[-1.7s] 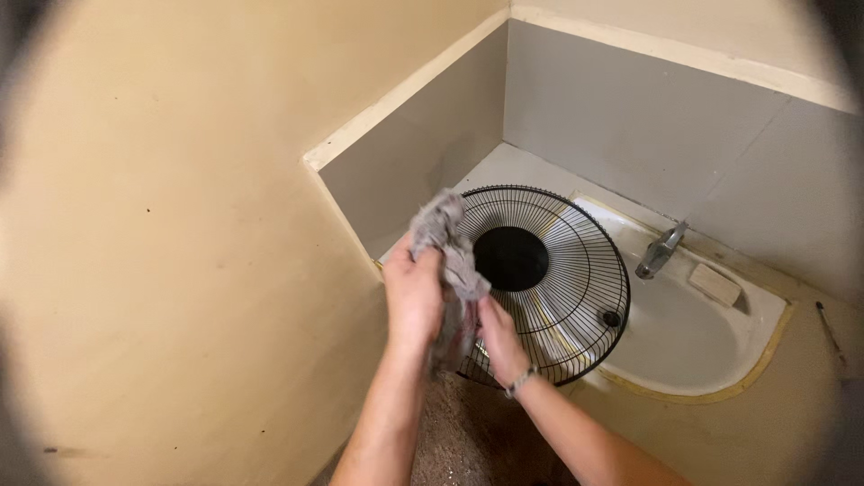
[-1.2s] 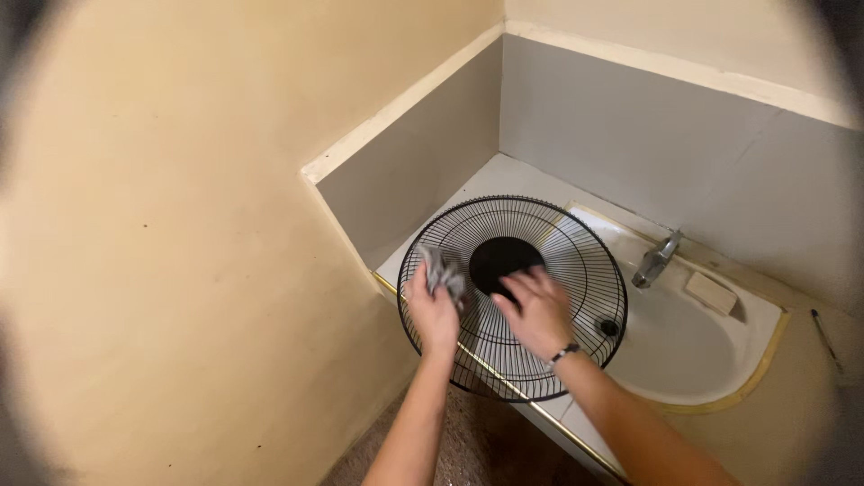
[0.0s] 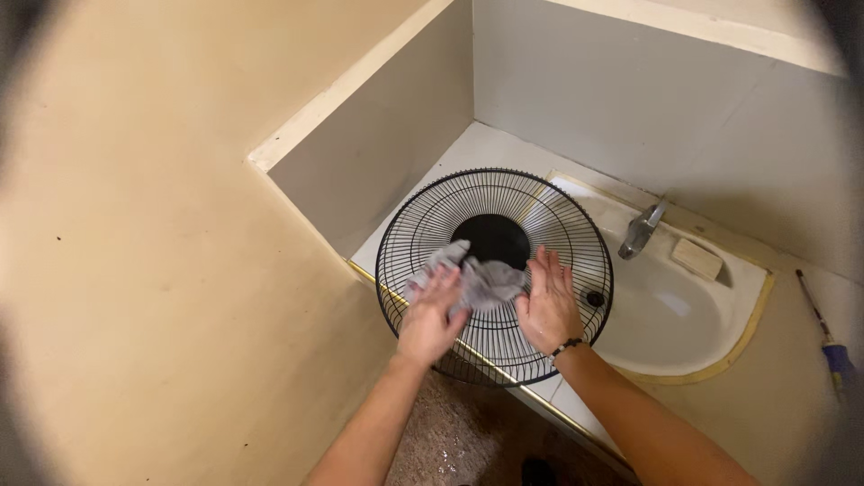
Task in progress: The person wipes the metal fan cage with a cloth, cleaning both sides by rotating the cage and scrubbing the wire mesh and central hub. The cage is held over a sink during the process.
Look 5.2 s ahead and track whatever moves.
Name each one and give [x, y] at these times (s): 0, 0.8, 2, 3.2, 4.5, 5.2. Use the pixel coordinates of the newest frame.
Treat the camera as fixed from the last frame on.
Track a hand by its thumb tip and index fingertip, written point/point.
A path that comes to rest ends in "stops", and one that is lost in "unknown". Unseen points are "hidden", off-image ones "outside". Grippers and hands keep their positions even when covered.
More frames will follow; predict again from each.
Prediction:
black wire fan cage: [493, 255] [494, 261] [474, 268] [490, 254] [496, 253] [498, 250]
grey patterned cloth: [467, 279] [441, 272] [402, 352] [416, 325] [424, 314] [434, 338]
left hand: [463, 308]/[464, 279] [449, 297]/[441, 272] [418, 362]/[416, 352] [440, 361]/[445, 326] [454, 350]/[460, 317] [456, 369]/[457, 335]
right hand: [523, 295]/[533, 262] [522, 292]/[533, 261] [506, 294]/[512, 246] [491, 284]/[493, 247] [498, 285]/[500, 245] [498, 284]/[500, 245]

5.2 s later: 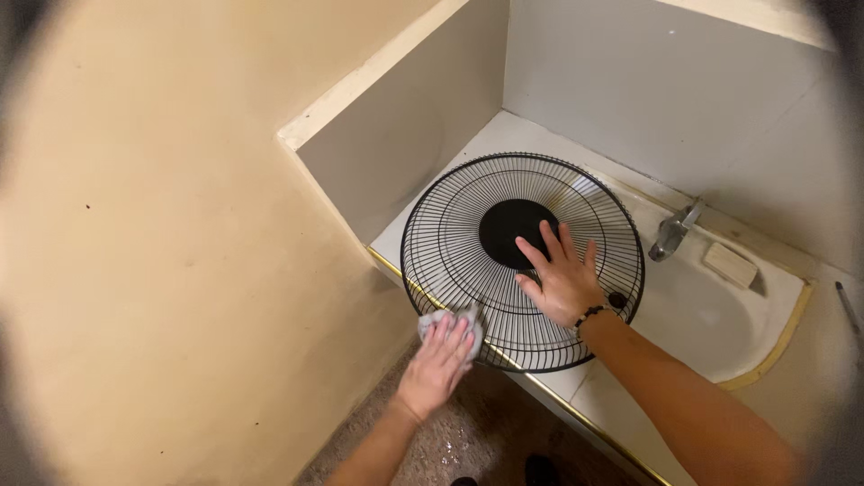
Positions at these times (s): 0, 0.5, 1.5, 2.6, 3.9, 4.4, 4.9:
black wire fan cage: [520, 244] [527, 243] [505, 249] [518, 251] [519, 252] [505, 256] [507, 254]
grey patterned cloth: [450, 331] [462, 268] [426, 301] [415, 304] [404, 301] [460, 396] [423, 298]
left hand: [471, 362]/[474, 328] [506, 272]/[507, 246] [455, 306]/[449, 278] [426, 295]/[405, 287] [401, 295]/[402, 301] [425, 372]/[423, 364] [476, 305]/[463, 275]
right hand: [518, 278]/[521, 239] [521, 279]/[527, 239] [487, 278]/[500, 242] [495, 282]/[509, 245] [493, 284]/[506, 249] [499, 269]/[508, 242] [495, 276]/[506, 241]

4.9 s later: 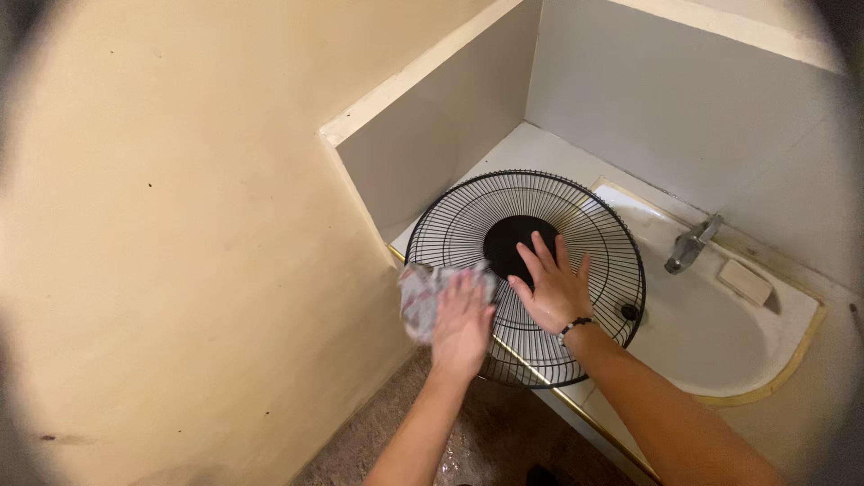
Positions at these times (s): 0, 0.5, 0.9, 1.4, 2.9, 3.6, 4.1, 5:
grey patterned cloth: [440, 297] [442, 310] [434, 334] [435, 339] [417, 317] [435, 289] [437, 336] [449, 299]
left hand: [492, 307]/[480, 277] [500, 293]/[487, 267] [456, 317]/[430, 302] [456, 300]/[434, 285] [428, 296]/[409, 289] [481, 270]/[473, 246] [418, 315]/[415, 313] [505, 292]/[499, 268]
right hand: [511, 279]/[523, 246] [511, 277]/[522, 246] [510, 279]/[519, 248] [509, 283]/[517, 250] [509, 285]/[517, 253] [510, 285]/[519, 252] [527, 296]/[531, 261] [517, 288]/[529, 252]

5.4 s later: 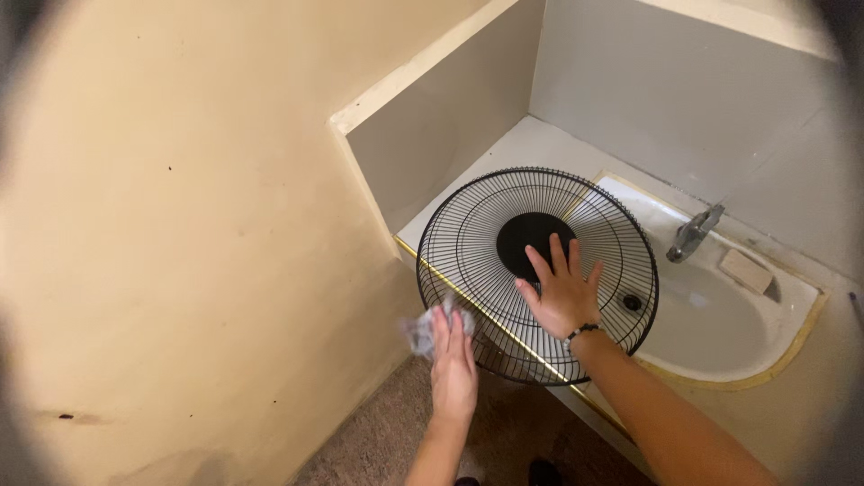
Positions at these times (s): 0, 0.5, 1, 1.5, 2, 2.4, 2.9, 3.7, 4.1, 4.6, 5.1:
grey patterned cloth: [435, 331] [436, 303] [431, 306] [461, 285] [454, 287] [451, 273] [471, 256] [433, 306] [472, 371] [464, 287] [446, 312]
left hand: [467, 336]/[457, 309] [472, 315]/[473, 287] [435, 311]/[430, 293] [527, 281]/[520, 247] [507, 280]/[480, 255] [479, 300]/[476, 276] [511, 258]/[508, 239] [419, 300]/[419, 300] [462, 365]/[467, 370] [505, 291]/[514, 290] [475, 326]/[476, 306]

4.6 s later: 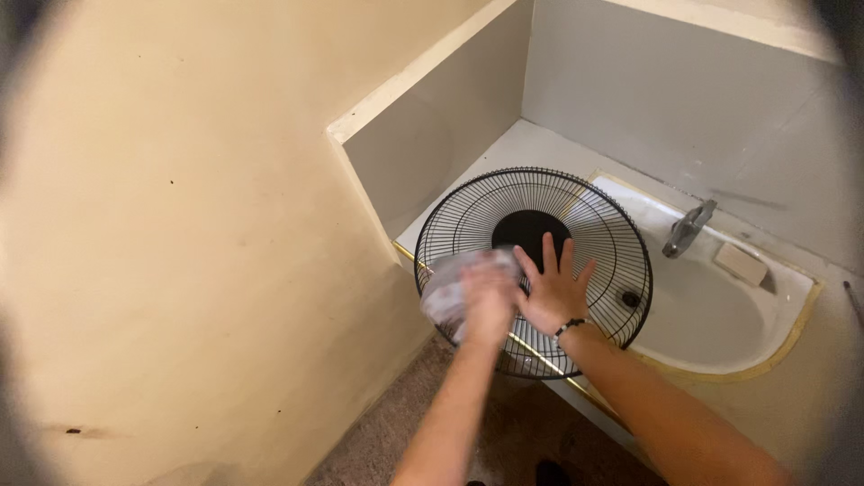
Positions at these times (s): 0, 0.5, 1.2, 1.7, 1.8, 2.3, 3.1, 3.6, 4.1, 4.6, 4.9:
grey patterned cloth: [460, 288] [444, 312] [448, 315] [448, 318] [444, 325] [445, 274] [428, 324] [487, 392] [458, 283] [463, 304] [456, 322]
left hand: [501, 290]/[510, 289] [472, 325]/[473, 305] [483, 328]/[482, 312] [469, 344]/[472, 321] [455, 341]/[460, 317] [474, 288]/[464, 262] [415, 305]/[425, 302] [463, 367]/[467, 370] [497, 294]/[486, 272] [493, 319]/[488, 283] [466, 362]/[469, 319]

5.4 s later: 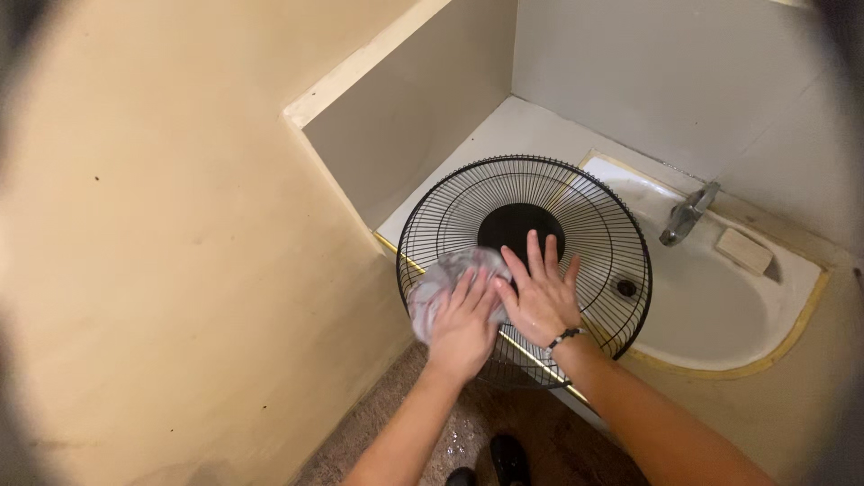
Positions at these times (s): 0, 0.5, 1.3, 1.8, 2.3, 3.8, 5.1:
black wire fan cage: [521, 251] [532, 244] [537, 241] [530, 244] [536, 242] [527, 238] [531, 231]
grey patterned cloth: [452, 289] [455, 275] [462, 262] [465, 291] [501, 237] [518, 231] [451, 279]
left hand: [490, 325]/[491, 283] [494, 293]/[503, 251] [497, 268]/[501, 231] [443, 286]/[441, 263] [423, 295]/[438, 288] [435, 323]/[445, 318] [421, 299]/[427, 289]
right hand: [499, 282]/[508, 248] [501, 279]/[512, 244] [506, 286]/[523, 240] [460, 338]/[466, 269] [482, 258]/[485, 247] [530, 247]/[526, 239] [415, 297]/[382, 280]

